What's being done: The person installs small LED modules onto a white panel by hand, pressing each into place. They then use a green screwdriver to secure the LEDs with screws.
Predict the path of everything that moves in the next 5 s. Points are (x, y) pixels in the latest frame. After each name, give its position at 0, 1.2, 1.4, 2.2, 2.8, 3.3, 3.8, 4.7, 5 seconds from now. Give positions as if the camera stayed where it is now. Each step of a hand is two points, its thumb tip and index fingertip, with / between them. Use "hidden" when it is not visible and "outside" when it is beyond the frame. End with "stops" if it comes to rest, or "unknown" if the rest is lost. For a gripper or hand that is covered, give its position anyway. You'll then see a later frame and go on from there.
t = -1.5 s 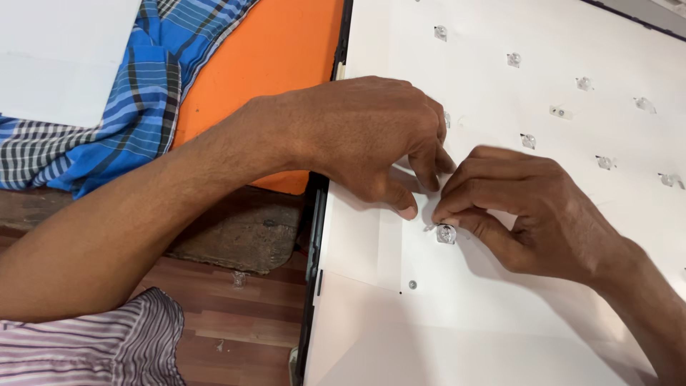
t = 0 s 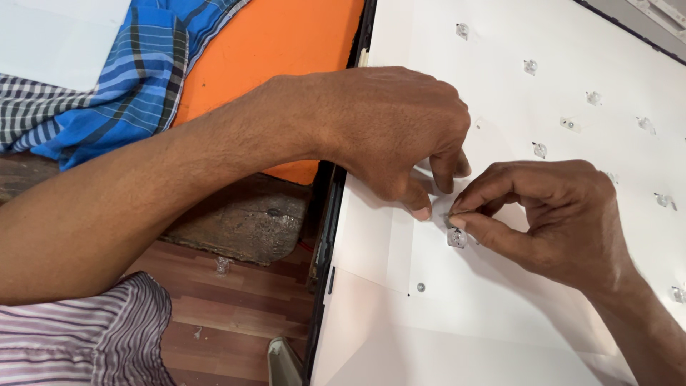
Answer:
small metal razor blade: (449, 220) (448, 222) (444, 221) (479, 205) (472, 198) (558, 252) (485, 179) (473, 179) (468, 182)
left hand: (418, 213)/(422, 195) (418, 214)/(429, 194) (420, 217)/(435, 191) (420, 215)/(433, 189) (418, 208)/(439, 184) (435, 110)/(504, 54) (401, 141)/(381, 142) (402, 135)/(408, 149) (388, 126)/(384, 140)
right hand: (465, 219)/(469, 215) (463, 219)/(463, 214) (459, 214)/(463, 210) (493, 204)/(488, 191) (497, 208)/(491, 195) (565, 221)/(563, 219) (503, 179)/(509, 175) (485, 179)/(490, 170) (482, 178)/(492, 176)

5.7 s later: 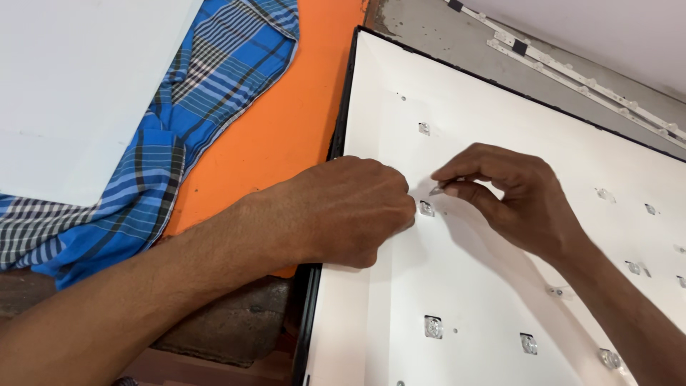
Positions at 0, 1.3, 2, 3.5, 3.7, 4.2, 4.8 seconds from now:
small metal razor blade: (437, 189) (426, 199) (431, 197) hidden hidden hidden hidden
left hand: (356, 225)/(350, 229) (361, 229)/(357, 234) (372, 235)/(360, 238) (368, 234)/(355, 238) (362, 224)/(353, 235) stops
right hand: (451, 191)/(440, 182) (429, 198)/(422, 194) (440, 201)/(434, 197) (440, 200)/(430, 196) (431, 199)/(424, 200) (424, 192)/(412, 197) (439, 193)/(434, 200)

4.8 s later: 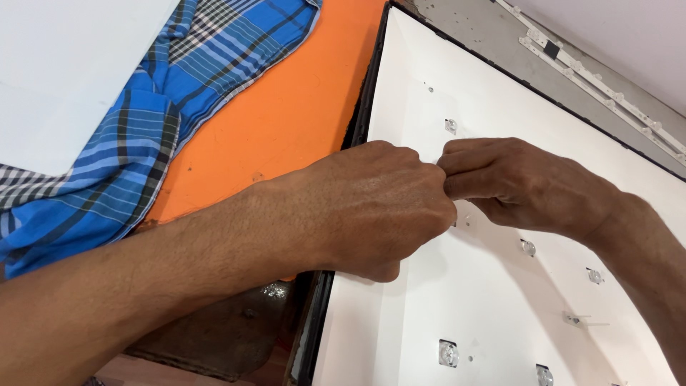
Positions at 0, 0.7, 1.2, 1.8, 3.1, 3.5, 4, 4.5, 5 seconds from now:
left hand: (378, 221)/(368, 237) (375, 221)/(366, 235) (374, 218)/(362, 235) (378, 221)/(367, 234) (388, 234)/(383, 233) (387, 240)/(377, 234) (390, 237)/(386, 233) (386, 231)/(377, 233) (388, 236)/(383, 234)
right hand: (459, 198)/(453, 205) (463, 203)/(449, 208) (469, 203)/(445, 201) (465, 203)/(447, 209) (466, 225)/(465, 220) (459, 229)/(456, 226) (449, 230)/(452, 242) (456, 233)/(452, 234) (456, 231)/(454, 236)

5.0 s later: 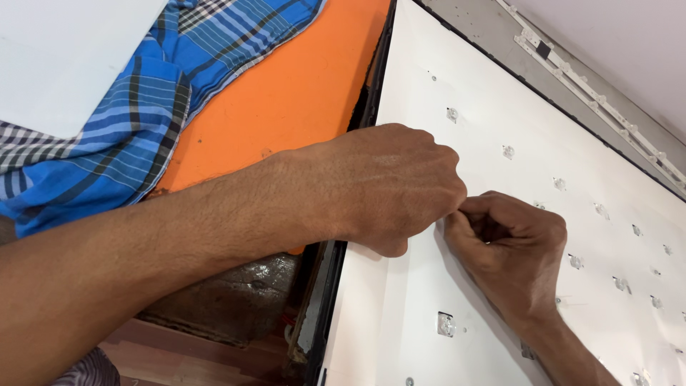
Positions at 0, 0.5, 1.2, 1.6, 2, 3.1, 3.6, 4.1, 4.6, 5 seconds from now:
small metal razor blade: hidden hidden (450, 202) (450, 202) (450, 200) (449, 195) (447, 199) (447, 203) (470, 191) (445, 201)
left hand: (393, 215)/(389, 213) (390, 214)/(387, 211) (384, 209)/(378, 210) (383, 211)/(377, 212) (391, 217)/(384, 211) (377, 203)/(369, 211) (376, 207)/(369, 211) (377, 200)/(371, 211) (375, 211)/(361, 214) (374, 207)/(363, 214)
right hand: (457, 215)/(455, 219) (453, 222)/(450, 224) (457, 211)/(454, 205) (457, 210)/(453, 205) (453, 207)/(452, 205) (455, 204)/(451, 201) (456, 207)/(453, 201) (454, 215)/(449, 207) (474, 194)/(472, 187) (451, 194)/(445, 198)

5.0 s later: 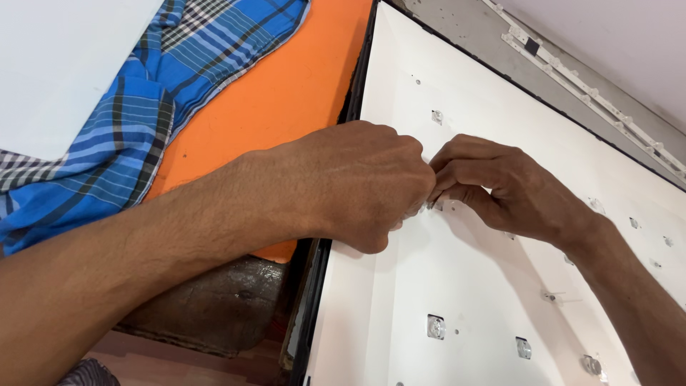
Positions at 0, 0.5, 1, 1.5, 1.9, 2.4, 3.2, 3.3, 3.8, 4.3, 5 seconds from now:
small metal razor blade: (432, 203) (427, 205) (427, 208) (428, 206) (427, 209) (426, 204) (428, 196) (429, 195) (440, 182) (432, 198) (434, 198)
left hand: (361, 212)/(349, 219) (374, 218)/(362, 218) (377, 223)/(380, 217) (377, 223)/(381, 216) (378, 222)/(383, 216) (374, 220)/(381, 216) (369, 218)/(350, 225) (370, 217)/(351, 225) (361, 220)/(346, 224) (360, 222)/(348, 226) (356, 215)/(346, 228)
right hand: (438, 195)/(432, 199) (433, 199)/(428, 200) (436, 198)/(427, 202) (432, 204)/(427, 199) (446, 192)/(427, 201) (437, 188)/(423, 194) (447, 181)/(429, 186) (441, 187)/(431, 188) (466, 199)/(439, 202) (440, 219)/(438, 213) (441, 211)/(442, 210)

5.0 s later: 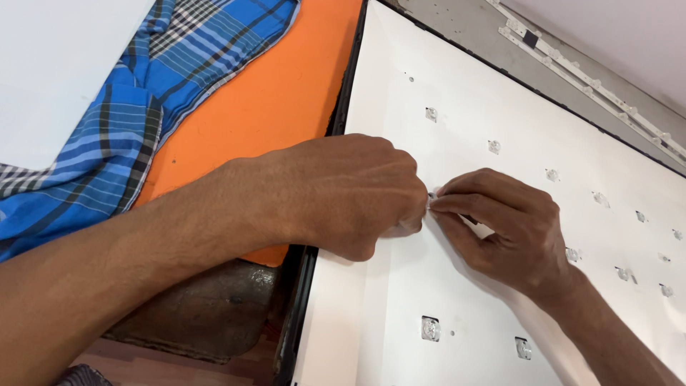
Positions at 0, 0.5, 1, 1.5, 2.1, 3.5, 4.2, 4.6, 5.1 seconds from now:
small metal razor blade: (432, 195) (439, 202) (430, 220) (430, 217) (426, 216) (426, 214) (446, 201) (449, 194) (425, 183)
small white paper scrap: hidden hidden hidden hidden hidden hidden (390, 112) (332, 90) (266, 65)
left hand: (353, 215)/(341, 228) (395, 197)/(415, 166) (417, 207)/(414, 199) (421, 205)/(410, 198) (420, 204)/(412, 200) (423, 204)/(414, 198) (385, 121)/(384, 125) (292, 59)/(304, 55) (385, 207)/(367, 205)
right hand: (440, 208)/(439, 207) (451, 210)/(447, 207) (437, 228)/(447, 225) (436, 230)/(444, 223) (429, 231)/(440, 224) (430, 231)/(440, 227) (460, 205)/(466, 210) (461, 201)/(460, 192) (446, 188)/(433, 179)

